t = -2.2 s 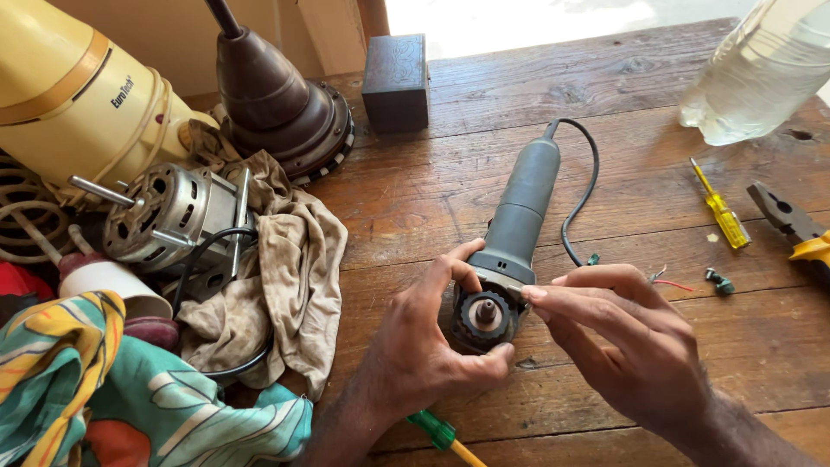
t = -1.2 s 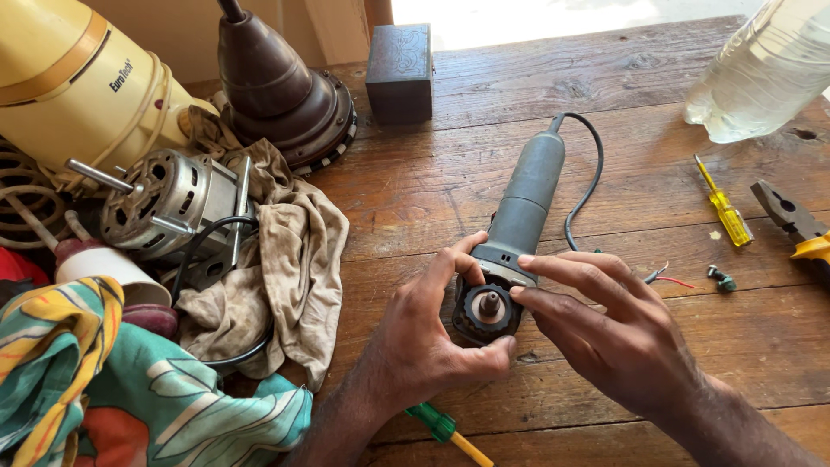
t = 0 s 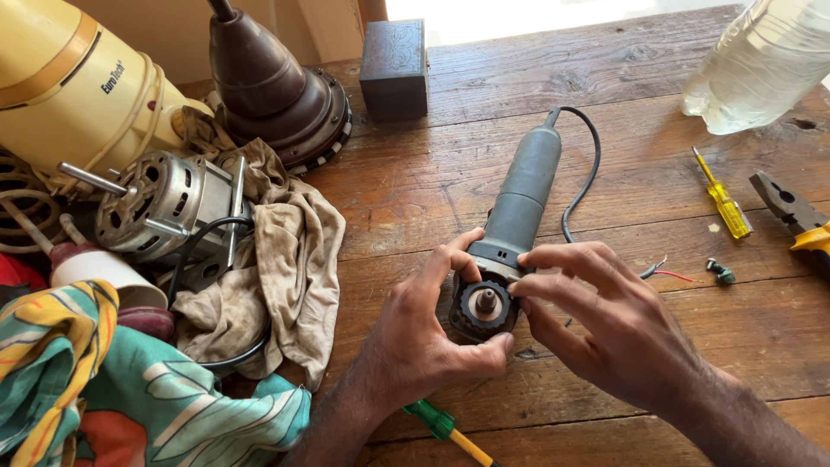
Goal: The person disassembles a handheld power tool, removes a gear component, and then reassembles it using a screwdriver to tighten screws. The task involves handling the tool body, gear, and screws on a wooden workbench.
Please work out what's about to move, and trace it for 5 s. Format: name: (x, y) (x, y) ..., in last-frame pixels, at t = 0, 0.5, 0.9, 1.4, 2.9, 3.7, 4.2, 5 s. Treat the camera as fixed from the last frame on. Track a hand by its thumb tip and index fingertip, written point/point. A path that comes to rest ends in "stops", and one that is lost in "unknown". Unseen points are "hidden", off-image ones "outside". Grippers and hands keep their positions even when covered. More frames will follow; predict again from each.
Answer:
yellow tester screwdriver: (725, 202) (725, 202) (725, 202) (725, 202) (725, 202) (748, 183) (657, 238) (646, 235)
green-handled screwdriver: (449, 431) (449, 431) (449, 431) (449, 431) (466, 444) (369, 317) (424, 363) (332, 256)
left hand: (504, 344)/(478, 271) (504, 344)/(479, 272) (504, 343)/(479, 270) (508, 340)/(484, 259) (434, 440)/(448, 402) (351, 318)/(341, 303) (413, 384)/(397, 369) (419, 261)/(404, 232)
right hand: (524, 323)/(520, 293) (526, 324)/(524, 298) (521, 325)/(526, 295) (528, 317)/(533, 288) (744, 197)/(764, 176) (767, 184)/(754, 175) (706, 210)/(675, 168) (680, 205)/(677, 156)

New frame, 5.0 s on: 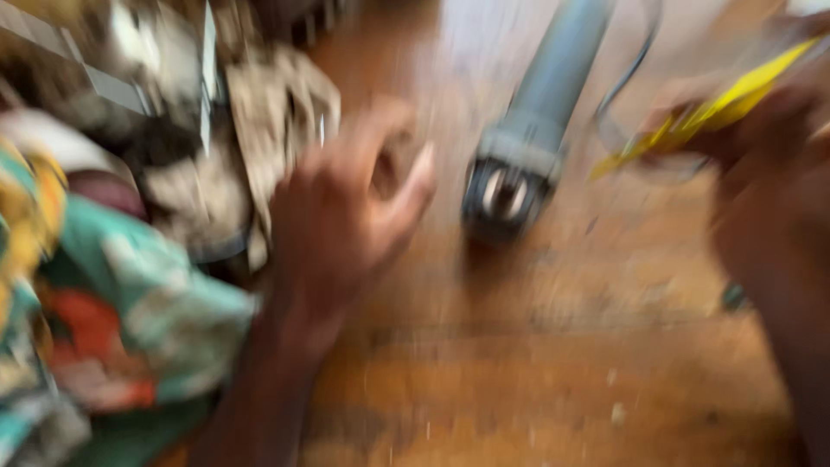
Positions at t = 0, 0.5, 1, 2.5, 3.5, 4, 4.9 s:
yellow tester screwdriver: (720, 106) (682, 101) (649, 97) (594, 125) (563, 127) (575, 142) (574, 124)
green-handled screwdriver: (323, 134) (317, 192) (311, 245) stops
left hand: (427, 154)/(410, 119) (394, 129)/(385, 140) (466, 159)/(453, 136) (549, 227)/(522, 150) stops

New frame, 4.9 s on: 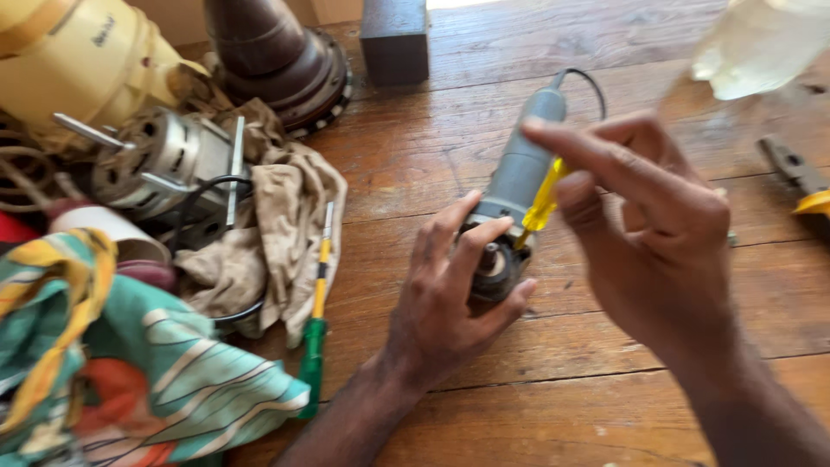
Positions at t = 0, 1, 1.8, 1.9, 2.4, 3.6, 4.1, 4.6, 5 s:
grey angle grinder: (516, 184) (503, 191) (507, 185) (511, 180) (500, 194) (503, 186) stops
yellow tester screwdriver: (543, 201) (528, 200) (539, 209) (535, 198) (530, 206) (529, 210) (534, 211) stops
right hand: (548, 184)/(543, 144) (539, 179)/(514, 144) (531, 187)/(528, 150) (546, 186)/(532, 147) (541, 188)/(523, 153) (529, 196)/(512, 149) (536, 187)/(518, 133) (519, 179)/(519, 144) (525, 179)/(528, 135)

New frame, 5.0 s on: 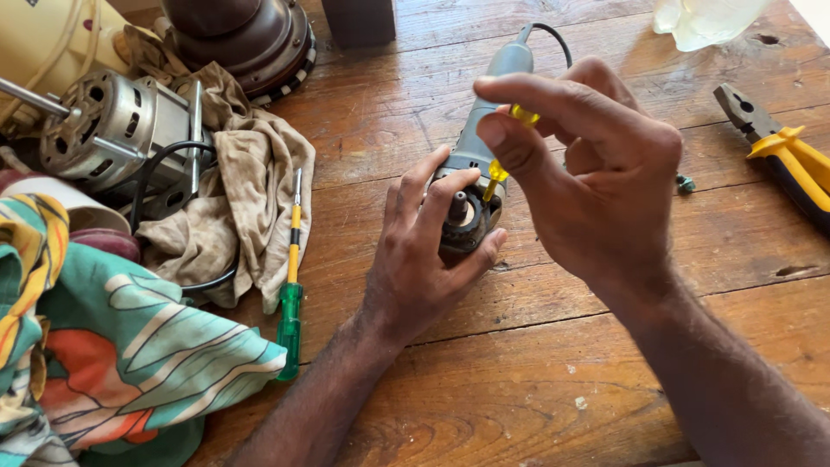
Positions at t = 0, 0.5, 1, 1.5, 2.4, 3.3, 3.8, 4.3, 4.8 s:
grey angle grinder: (475, 143) (474, 143) (471, 149) (473, 166) (483, 163) (484, 139) (482, 140) (462, 146) (466, 149)
yellow tester screwdriver: (504, 156) (501, 156) (490, 160) (482, 150) (479, 158) (556, 130) (715, 151) (692, 169) (701, 150)
small green plastic piece: (685, 184) (685, 184) (685, 184) (685, 184) (685, 184) (685, 184) (685, 184) (684, 190) (650, 169)
left hand: (499, 236)/(470, 171) (499, 240)/(471, 172) (499, 240)/(471, 172) (501, 240)/(470, 176) (503, 241)/(469, 172) (493, 246)/(465, 179) (468, 280)/(466, 184) (494, 278)/(466, 184) (505, 280)/(488, 187)
right hand: (490, 126)/(491, 82) (486, 122)/(487, 93) (479, 132)/(472, 99) (489, 116)/(445, 120) (498, 150)/(467, 152) (586, 67)/(587, 52) (668, 174)/(678, 161) (659, 189)/(663, 179) (662, 163)/(661, 143)

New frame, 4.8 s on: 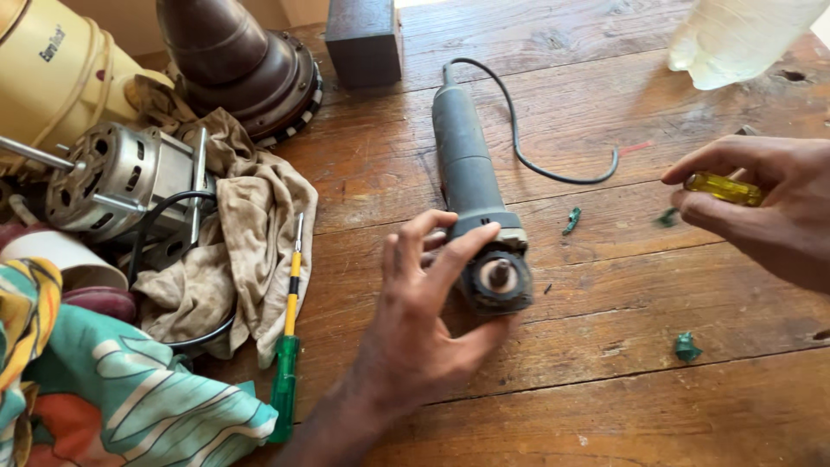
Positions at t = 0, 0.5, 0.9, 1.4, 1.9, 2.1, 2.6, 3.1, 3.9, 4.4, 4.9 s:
grey angle grinder: (472, 192) (485, 194) (485, 193) (484, 200) (491, 195) (493, 193) (495, 187) (489, 190) (486, 191) stops
yellow tester screwdriver: (724, 189) (649, 261) (633, 280) (650, 273) (629, 361) (603, 352) (621, 340) (607, 333) (611, 335) (715, 259) (668, 289)
small green plastic piece: (668, 217) hidden hidden hidden (605, 244) stops
left hand: (514, 329)/(495, 232) (526, 348)/(521, 244) (522, 334)/(502, 268) (517, 347)/(495, 281) (522, 336)/(499, 274) (527, 328)/(501, 270) (533, 320)/(509, 259) (526, 325)/(501, 264) (524, 323)/(497, 268) (542, 321)/(519, 304) (537, 324)/(516, 301)
right hand: (681, 201)/(680, 180) (588, 271)/(584, 251) (583, 281)/(572, 247) (596, 280)/(591, 250) (578, 348)/(542, 291) (568, 339)/(543, 299) (582, 336)/(555, 290) (571, 334)/(547, 291) (567, 348)/(540, 314) (702, 230)/(671, 201) (696, 303)/(703, 224)

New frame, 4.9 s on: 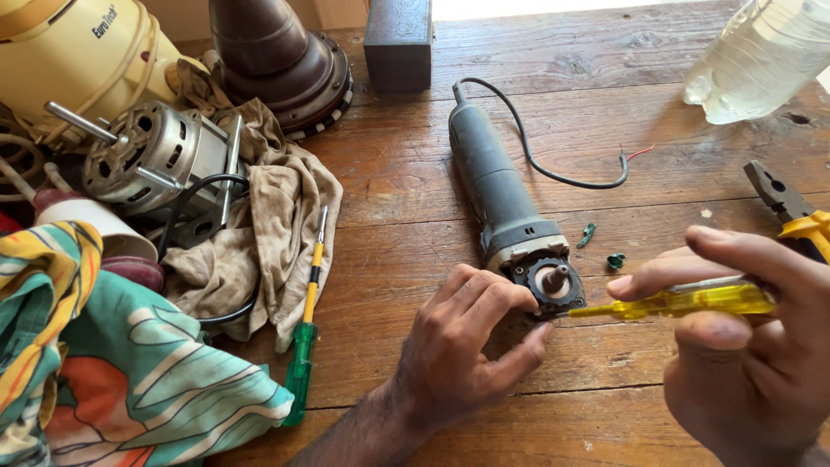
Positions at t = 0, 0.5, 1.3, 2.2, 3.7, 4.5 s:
yellow tester screwdriver: (681, 302) (628, 292) (593, 278) (572, 287) (576, 297) (572, 280)
right hand: (708, 315)/(716, 244) (645, 302)/(658, 241) (616, 282)/(596, 212) (597, 292)/(589, 243) (571, 292)/(568, 240) (594, 294)/(583, 236)

